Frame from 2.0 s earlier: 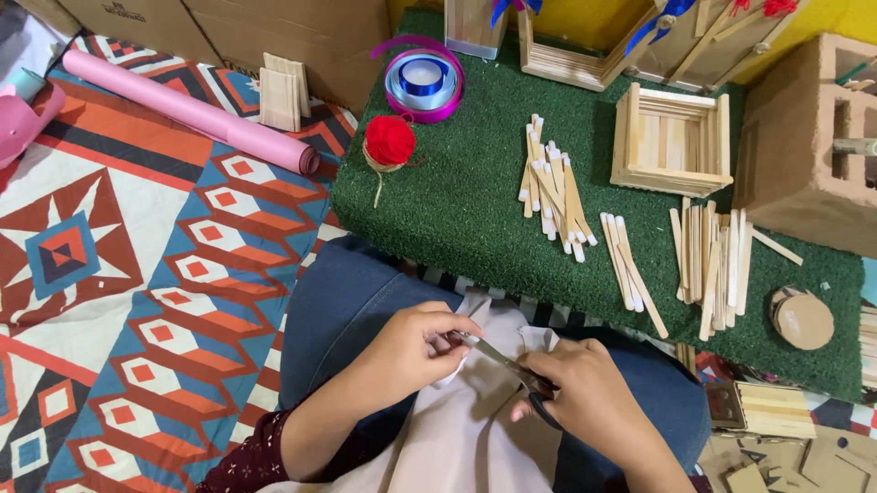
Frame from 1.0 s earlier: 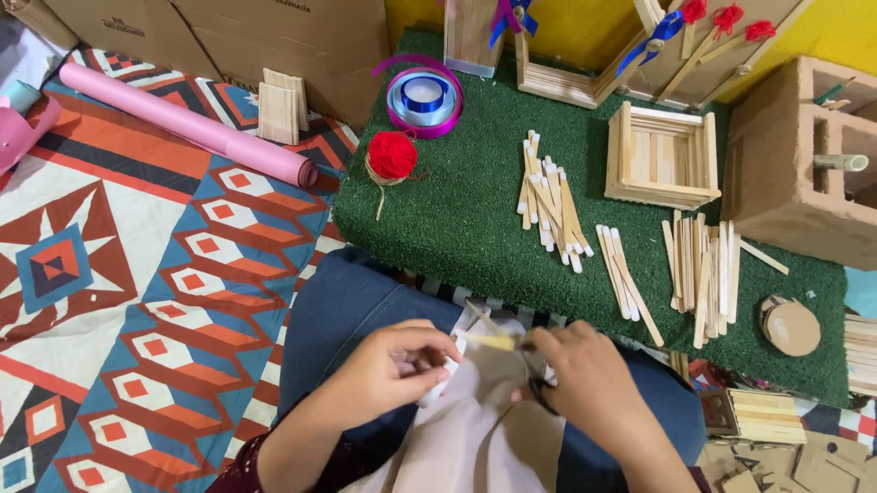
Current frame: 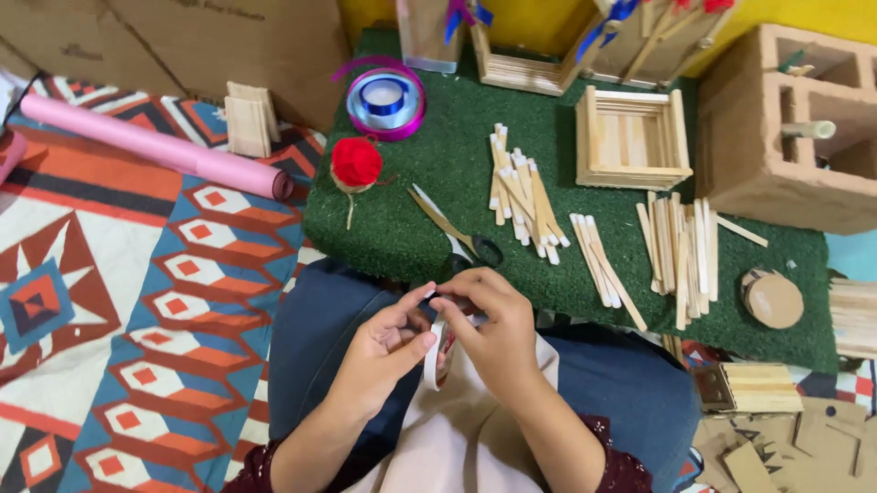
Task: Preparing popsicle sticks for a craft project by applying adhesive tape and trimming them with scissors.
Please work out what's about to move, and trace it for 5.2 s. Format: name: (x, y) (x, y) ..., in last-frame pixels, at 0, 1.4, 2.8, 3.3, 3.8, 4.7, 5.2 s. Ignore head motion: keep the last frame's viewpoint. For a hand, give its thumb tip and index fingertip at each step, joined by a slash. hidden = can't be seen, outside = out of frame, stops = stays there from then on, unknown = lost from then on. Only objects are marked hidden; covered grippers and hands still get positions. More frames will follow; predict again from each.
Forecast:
white adhesive tape roll: (440, 355) (444, 363) (454, 347) (450, 346) (435, 329) (413, 328) (411, 329)
wooden popsicle stick: (622, 289) (621, 292) (500, 371) (495, 375) (467, 332) (586, 250) (583, 242)
small bunch of tape-tipped popsicle sticks: (596, 260) (596, 260) (596, 260) (596, 260) (596, 260) (580, 245) (554, 200)
left hand: (431, 344)/(434, 289) (441, 349)/(458, 302) (491, 393)/(504, 396) (487, 398)/(496, 397) (469, 350)/(483, 322) (414, 345)/(417, 314) (414, 348)/(415, 314)
right hand: (439, 309)/(438, 295) (617, 315)/(634, 281) (520, 368)/(518, 363) (507, 367)/(522, 361) (471, 375)/(468, 344) (591, 275)/(598, 264) (568, 229)/(571, 217)

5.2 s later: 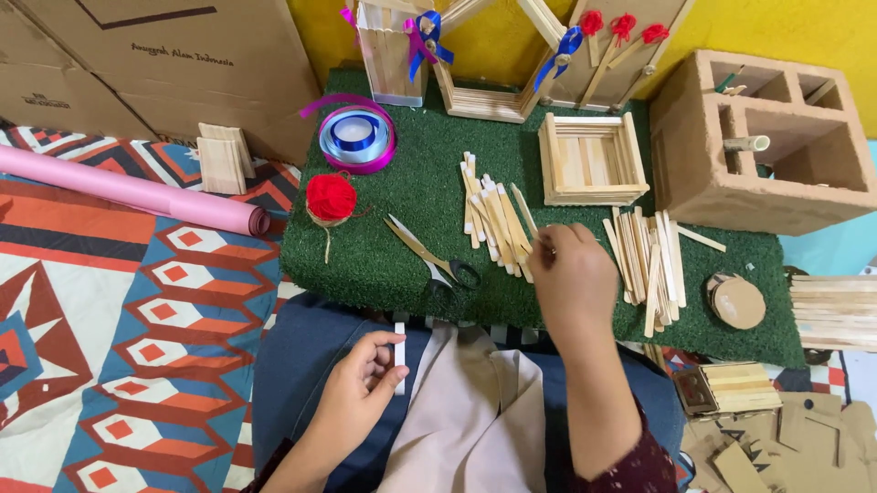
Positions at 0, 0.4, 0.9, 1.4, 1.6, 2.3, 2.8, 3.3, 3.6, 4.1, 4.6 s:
black-handled scissors: (434, 262) (434, 262) (434, 262) (434, 262) (434, 262) (434, 262) (434, 262) (433, 272) (460, 314) (485, 386) (486, 396)
white adhesive tape roll: (399, 357) (396, 358) (397, 354) (425, 354) (432, 355) (418, 353) (439, 371) (428, 373) (423, 384) (422, 397) (428, 409)
wooden popsicle stick: (559, 261) (556, 255) (514, 228) hidden hidden hidden hidden hidden hidden hidden hidden
small bunch of tape-tipped popsicle sticks: (528, 223) (509, 227) hidden hidden hidden hidden hidden hidden hidden hidden hidden
left hand: (403, 377)/(402, 342) (399, 377)/(398, 344) (397, 375)/(396, 351) (436, 392)/(428, 341) (446, 393)/(443, 351) (440, 393)/(447, 352) (430, 390)/(438, 366) (419, 389)/(428, 355) (418, 390)/(423, 354) (425, 401)/(436, 364) (432, 417)/(446, 387)
right hand: (543, 250)/(545, 238) (556, 256)/(563, 243) (512, 247)/(521, 239) (453, 347)/(453, 336) (448, 380)/(451, 366) (451, 381)/(450, 370) (439, 364)/(450, 345) (468, 295)/(455, 260) (490, 352)/(468, 308) (508, 417)/(489, 389) (494, 454)/(495, 399)

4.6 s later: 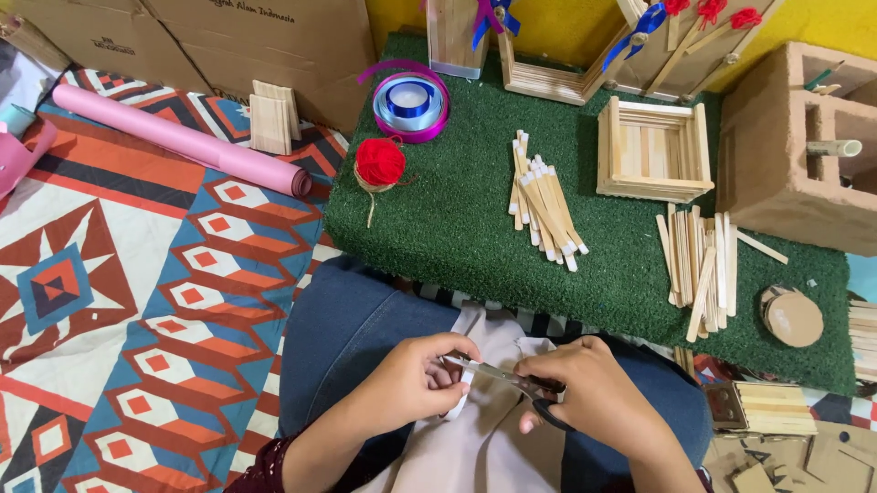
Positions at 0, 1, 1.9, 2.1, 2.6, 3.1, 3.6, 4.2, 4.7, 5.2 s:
black-handled scissors: (515, 382) (504, 255) (491, 235) stops
white adhesive tape roll: (456, 386) (446, 363) (470, 362) (478, 366) (478, 359) (493, 378) (495, 376) (513, 362) (490, 348) (484, 345)
wooden popsicle stick: hidden hidden hidden hidden hidden (729, 251) (724, 251) (521, 347) (474, 339) (471, 345)
left hand: (459, 394)/(476, 368) (441, 370)/(449, 323) (460, 357)/(458, 294) (468, 365)/(466, 296) (472, 366)/(463, 292) (482, 382)/(500, 326) (483, 384)/(504, 337) (520, 398)/(527, 335) (495, 352)/(511, 336) (498, 357)/(512, 334)
right hand: (517, 441)/(523, 387) (506, 290)/(539, 257) (472, 303)/(474, 297) (481, 303)/(485, 293) (678, 277)/(700, 262) (729, 290)/(757, 279) (742, 291)/(773, 277) (574, 380)/(584, 354) (538, 370)/(540, 370) (526, 361)/(530, 356)

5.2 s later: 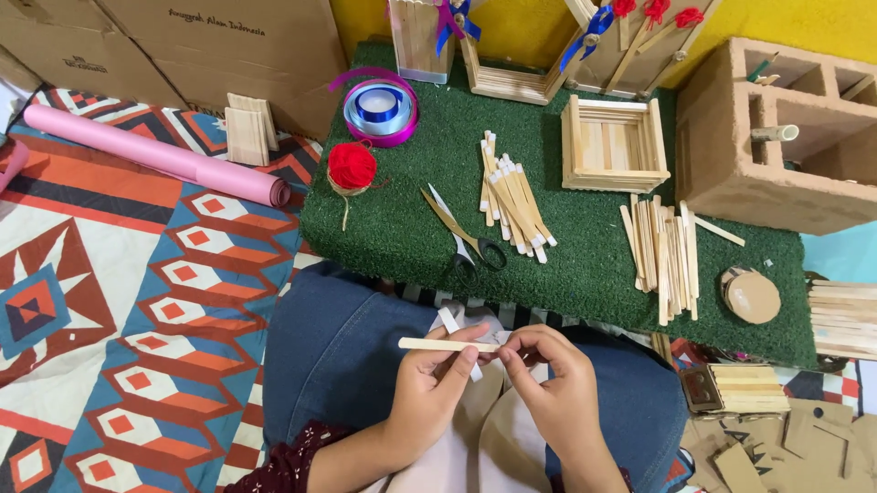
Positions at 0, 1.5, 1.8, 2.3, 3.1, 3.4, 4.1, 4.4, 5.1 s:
black-handled scissors: (463, 236) (463, 236) (463, 236) (463, 236) (479, 310) (500, 355) (496, 366) stops
white adhesive tape roll: (460, 344) (449, 335) (436, 328) (451, 338) (427, 353) (431, 358) (439, 373) stops
wooden popsicle stick: (448, 345) (590, 256) stops
left hand: (474, 355)/(488, 332) (465, 368)/(451, 310) (455, 370)/(457, 315) (451, 359)/(459, 330) (428, 358)/(428, 320) (437, 362)/(442, 329) (442, 383)/(453, 348) (444, 386)/(456, 351) (445, 387)/(457, 355)
right hand: (503, 358)/(506, 353) (502, 345)/(507, 314) (460, 359)/(463, 336) (466, 329)/(480, 304) (514, 351)/(486, 313) (499, 411)/(503, 360) (500, 424)/(502, 371) (501, 424)/(503, 374) (500, 431)/(503, 379)

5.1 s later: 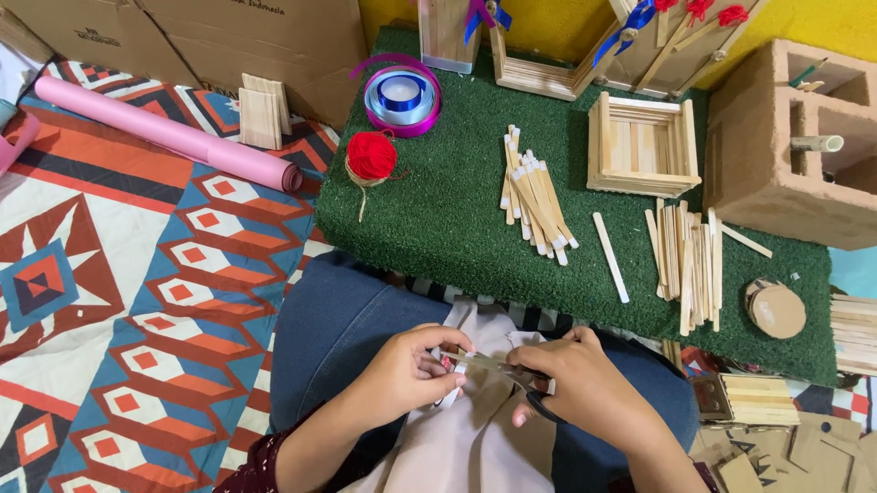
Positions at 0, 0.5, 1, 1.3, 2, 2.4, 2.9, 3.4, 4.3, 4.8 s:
black-handled scissors: (508, 371) (508, 373) (503, 373) (516, 335) (472, 240) stops
white adhesive tape roll: (451, 377) (451, 379) (449, 380) (437, 372) (446, 353) (453, 358) (454, 361) (470, 343) (455, 404) (460, 404)
wooden popsicle stick: (611, 257) (611, 257) (611, 257) (611, 257) (611, 257) (611, 257) (611, 257) (494, 317) (501, 378) (498, 382)
left hand: (455, 386)/(469, 354) (456, 389)/(469, 361) (453, 393)/(468, 365) (430, 368)/(442, 326) (436, 349)/(435, 304) (446, 354)/(448, 310) (448, 356)/(441, 299) (486, 356)/(490, 318) (485, 402)/(498, 397) (485, 403)/(491, 403)
right hand: (510, 432)/(514, 379) (511, 431)/(516, 379) (533, 391)/(514, 368) (537, 370)/(523, 328) (488, 283)/(489, 242) (461, 320)/(459, 314) (617, 291)/(641, 270) (512, 372)/(538, 343) (522, 374)/(520, 365) (513, 363)/(526, 362)

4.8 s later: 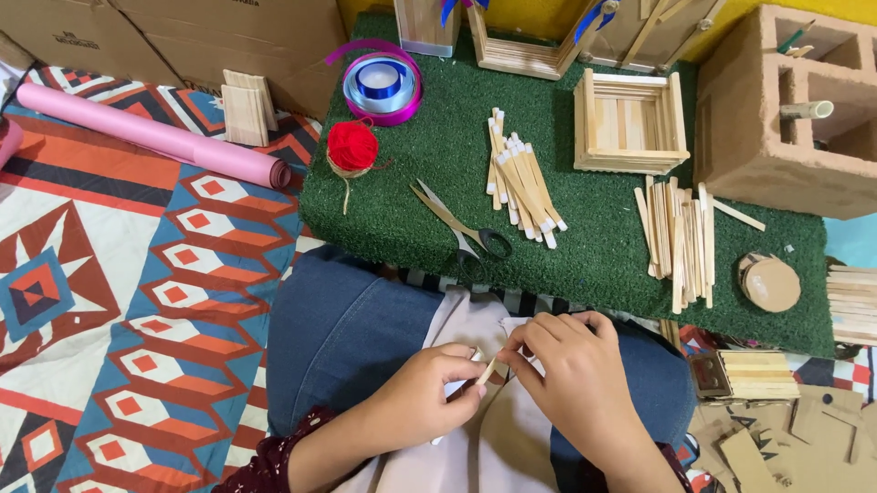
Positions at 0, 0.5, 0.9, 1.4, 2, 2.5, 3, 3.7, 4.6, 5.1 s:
black-handled scissors: (463, 229) (463, 229) (463, 229) (463, 229) (493, 278) (498, 371) (499, 379) (502, 379) (476, 236) (461, 222)
white adhesive tape roll: (451, 394) (455, 347) (449, 333) (445, 343) (441, 347) (438, 351) (441, 364) (440, 370) (436, 351) (444, 347)
wooden popsicle stick: (488, 371) (469, 358) (580, 255) (593, 241) stops
left hand: (476, 393)/(483, 392) (476, 357)/(495, 340) (446, 355)/(458, 295) (438, 346)/(448, 319) (443, 356)/(451, 328) (442, 357)/(452, 336) (442, 379)/(456, 363) (446, 383)/(459, 365) (424, 348)/(436, 311) (431, 342)/(441, 301)
right hand: (504, 351)/(516, 349) (485, 389)/(479, 365) (572, 303)/(586, 278) (550, 282)/(554, 274) (524, 316)/(516, 273) (514, 415)/(506, 366) (531, 412)/(507, 376) (533, 406)/(518, 374) (492, 269)/(505, 244) (453, 303)/(452, 289)

